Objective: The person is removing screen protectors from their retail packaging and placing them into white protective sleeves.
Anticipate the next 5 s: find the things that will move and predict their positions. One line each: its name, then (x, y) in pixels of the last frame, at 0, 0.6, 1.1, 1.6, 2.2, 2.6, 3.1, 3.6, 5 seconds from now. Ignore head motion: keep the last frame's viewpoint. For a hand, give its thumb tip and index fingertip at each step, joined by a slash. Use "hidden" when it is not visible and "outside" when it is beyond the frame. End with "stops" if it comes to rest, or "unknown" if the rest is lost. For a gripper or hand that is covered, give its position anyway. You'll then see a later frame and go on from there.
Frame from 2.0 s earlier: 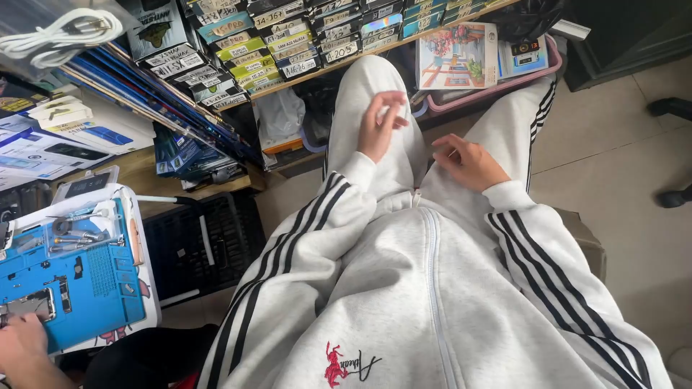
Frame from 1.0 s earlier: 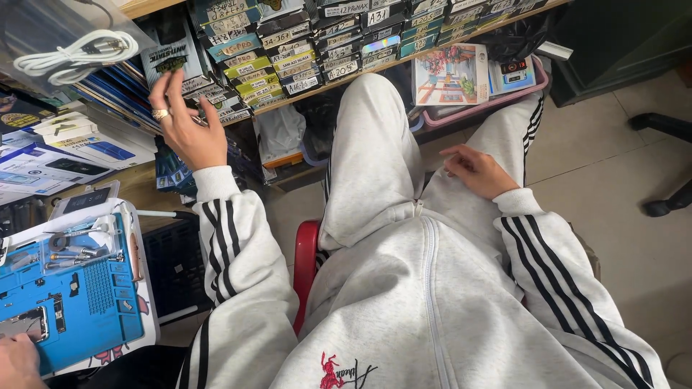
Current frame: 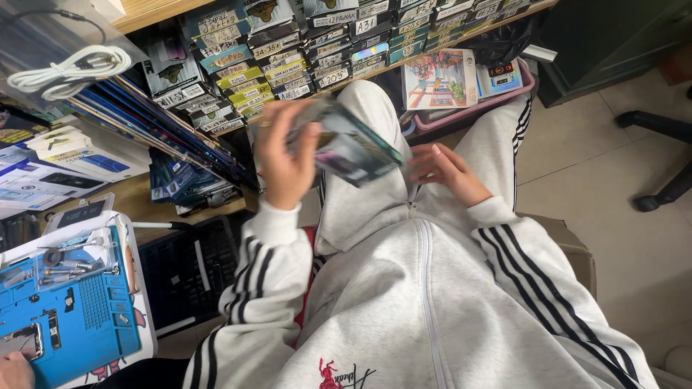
black and silver screen protector retail box: (346, 143) (409, 148) (405, 157) (424, 139) (403, 141) (406, 141) (415, 146) (427, 133) (367, 132)
left hand: (316, 117)/(313, 100) (435, 161)/(421, 144) (415, 139)/(400, 133) (425, 152)/(412, 134) (410, 153)/(424, 133) (409, 155)/(423, 130) (413, 156)/(418, 128) (422, 141)/(384, 107) (383, 155)/(330, 91)
right hand: (435, 146)/(414, 148) (441, 136)/(430, 136) (415, 166)/(416, 159) (426, 149)/(451, 114) (418, 158)/(429, 136) (427, 156)/(444, 144) (436, 153)/(429, 133) (442, 142)/(458, 131) (449, 138)/(439, 143)

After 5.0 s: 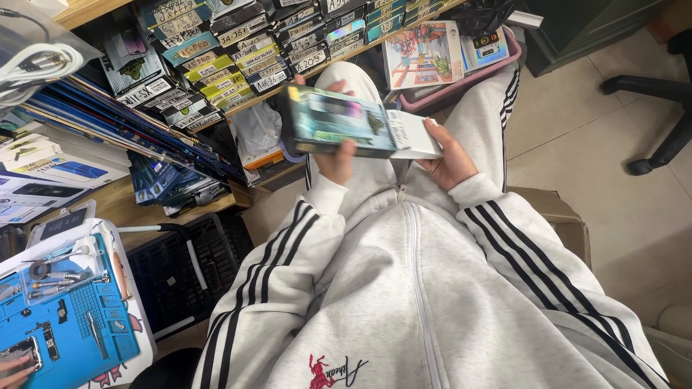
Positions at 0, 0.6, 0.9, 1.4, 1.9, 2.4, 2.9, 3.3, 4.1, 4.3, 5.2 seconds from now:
black and silver screen protector retail box: (339, 121) (376, 136) (392, 164) (392, 164) (422, 124) (555, 160) (503, 202) (529, 219) (584, 257) (581, 284) (587, 296)
stack of white sleeves: (415, 135) (423, 112) (416, 117) (403, 112) (378, 92) (361, 97) (367, 102) (366, 109) stops
left hand: (358, 144)/(297, 80) (365, 112)/(333, 82) (352, 113)/(372, 113) (392, 126)/(389, 128) (360, 111)/(357, 114) (344, 111)/(342, 112) (349, 114)/(346, 113) (348, 120)/(343, 118) (351, 118)/(345, 116) stops
right hand: (429, 118)/(421, 125) (459, 107)/(451, 106) (452, 110)/(449, 105) (452, 105)/(440, 103) (427, 124)/(432, 110) (567, 161)/(565, 167) (506, 216)/(506, 221) (485, 192)/(486, 189) (526, 217)/(529, 232) (533, 222)/(533, 238) (559, 257)/(550, 274)

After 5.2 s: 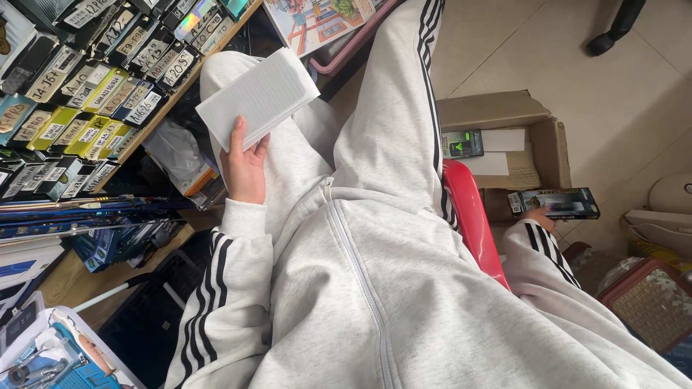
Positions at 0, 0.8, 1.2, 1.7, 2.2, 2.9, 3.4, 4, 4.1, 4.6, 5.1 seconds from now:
black and silver screen protector retail box: (555, 204) (522, 159) (507, 136) (475, 157) stops
stack of white sleeves: (257, 99) (257, 103) (257, 101) (268, 102) (279, 105) (290, 125) (295, 124) (301, 97) (304, 99) (290, 134) (302, 138)
single white sleeve: hidden hidden hidden hidden hidden hidden hidden hidden hidden (291, 133) (307, 136)
open brown cardboard box: (502, 157) (491, 145) (483, 149) stops
left hand: (239, 118)/(238, 113) (239, 121)/(238, 115) (240, 126)/(242, 113) (249, 129)/(262, 119) (222, 123)/(271, 117) (236, 124)/(284, 136) (264, 131)/(289, 147) (314, 145)/(273, 83) (313, 147)/(279, 86) (261, 111)/(282, 97) (278, 114)/(297, 108)
right hand: (520, 175)/(517, 193) (526, 163)/(539, 163) (545, 132)/(548, 136) (351, 49)/(345, 40) (297, 76)/(300, 79) (308, 92)/(300, 71) (315, 84)/(314, 73) (343, 63)/(319, 59) (315, 92)/(317, 67) (297, 112)/(289, 83) (293, 109)/(289, 81)

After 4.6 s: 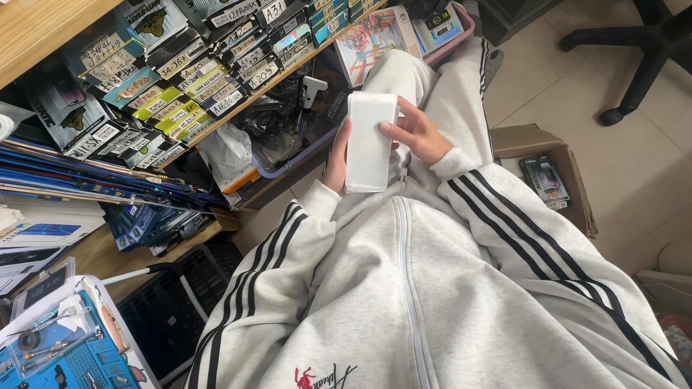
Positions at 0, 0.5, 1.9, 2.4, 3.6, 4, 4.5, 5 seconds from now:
stack of white sleeves: (370, 143) (376, 148) (361, 151) (363, 152) (373, 151) (387, 142) (406, 98) (411, 86)
single white sleeve: (371, 142) (380, 147) (384, 146) (388, 149) (398, 144) (415, 140) (433, 102) (437, 87)
left hand: (357, 117)/(365, 110) (359, 125)/(370, 123) (359, 129)/(364, 127) (365, 133)/(370, 129) (398, 145)/(389, 148) (410, 143)/(406, 141) (432, 98)/(421, 104) (435, 81)/(423, 90)
right hand: (380, 124)/(376, 99) (378, 121)/(378, 97) (392, 102)/(392, 100) (387, 111)/(393, 106) (423, 85)/(413, 100) (443, 78)/(440, 91) (481, 52)/(472, 73) (483, 46)/(473, 65)

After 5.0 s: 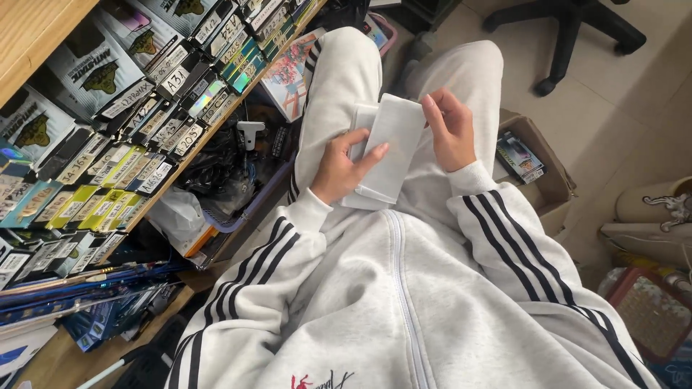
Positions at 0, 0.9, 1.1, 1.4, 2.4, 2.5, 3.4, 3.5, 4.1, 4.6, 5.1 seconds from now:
stack of white sleeves: (364, 157) (373, 160) (344, 165) (313, 176) (335, 182) (338, 180) (353, 180) (348, 182) (314, 191) (330, 181) (343, 209)
single white sleeve: (390, 148) (397, 141) (387, 141) (376, 144) (389, 152) (392, 149) (393, 147) (393, 146) (376, 149) (377, 144) (367, 133)
black screen protector with gold logo: hidden hidden hidden hidden hidden hidden (424, 95) (427, 92) (394, 85) (457, 75) (412, 103)
left hand: (388, 148)/(377, 155) (398, 143)/(386, 132) (387, 137)/(378, 135) (378, 129)/(375, 138) (391, 159)/(381, 156) (391, 157)/(383, 155) (390, 154)/(386, 154) (390, 156)/(385, 155) (379, 148)/(371, 157) (375, 139)/(372, 142) (364, 132)/(377, 142)
right hand: (425, 97)/(420, 114) (444, 97)/(439, 90) (407, 99)/(406, 91) (386, 97)/(387, 92) (403, 111)/(408, 111) (411, 104)/(415, 106) (420, 99)/(413, 102) (427, 95)/(421, 100) (395, 91)/(391, 99) (485, 71)/(475, 73) (429, 93)/(421, 90)

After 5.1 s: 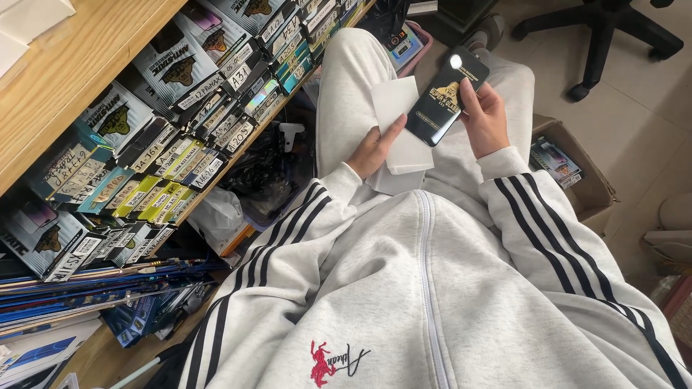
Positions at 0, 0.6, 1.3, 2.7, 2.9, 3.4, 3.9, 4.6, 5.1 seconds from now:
single white sleeve: (401, 125) (403, 126) (402, 124) (398, 119) (393, 115) (378, 106) (399, 119) (391, 115) (401, 120)
black screen protector with gold logo: (447, 96) (441, 102) (441, 100) (435, 94) (431, 90) (412, 71) (435, 94) (431, 86) (438, 97)
left hand: (400, 123)/(409, 135) (407, 131)/(414, 137) (412, 125)/(409, 148) (401, 121)/(404, 139) (397, 117)/(397, 141) (381, 107)/(392, 119) (407, 119)/(407, 141) (397, 114)/(399, 142) (401, 122)/(407, 137)
right hand: (465, 85)/(455, 85) (446, 97)/(445, 63) (458, 87)/(445, 66) (458, 89)/(473, 48) (444, 100)/(450, 59) (415, 140)/(397, 121) (457, 83)/(468, 47) (422, 118)/(408, 100) (444, 98)/(452, 56)

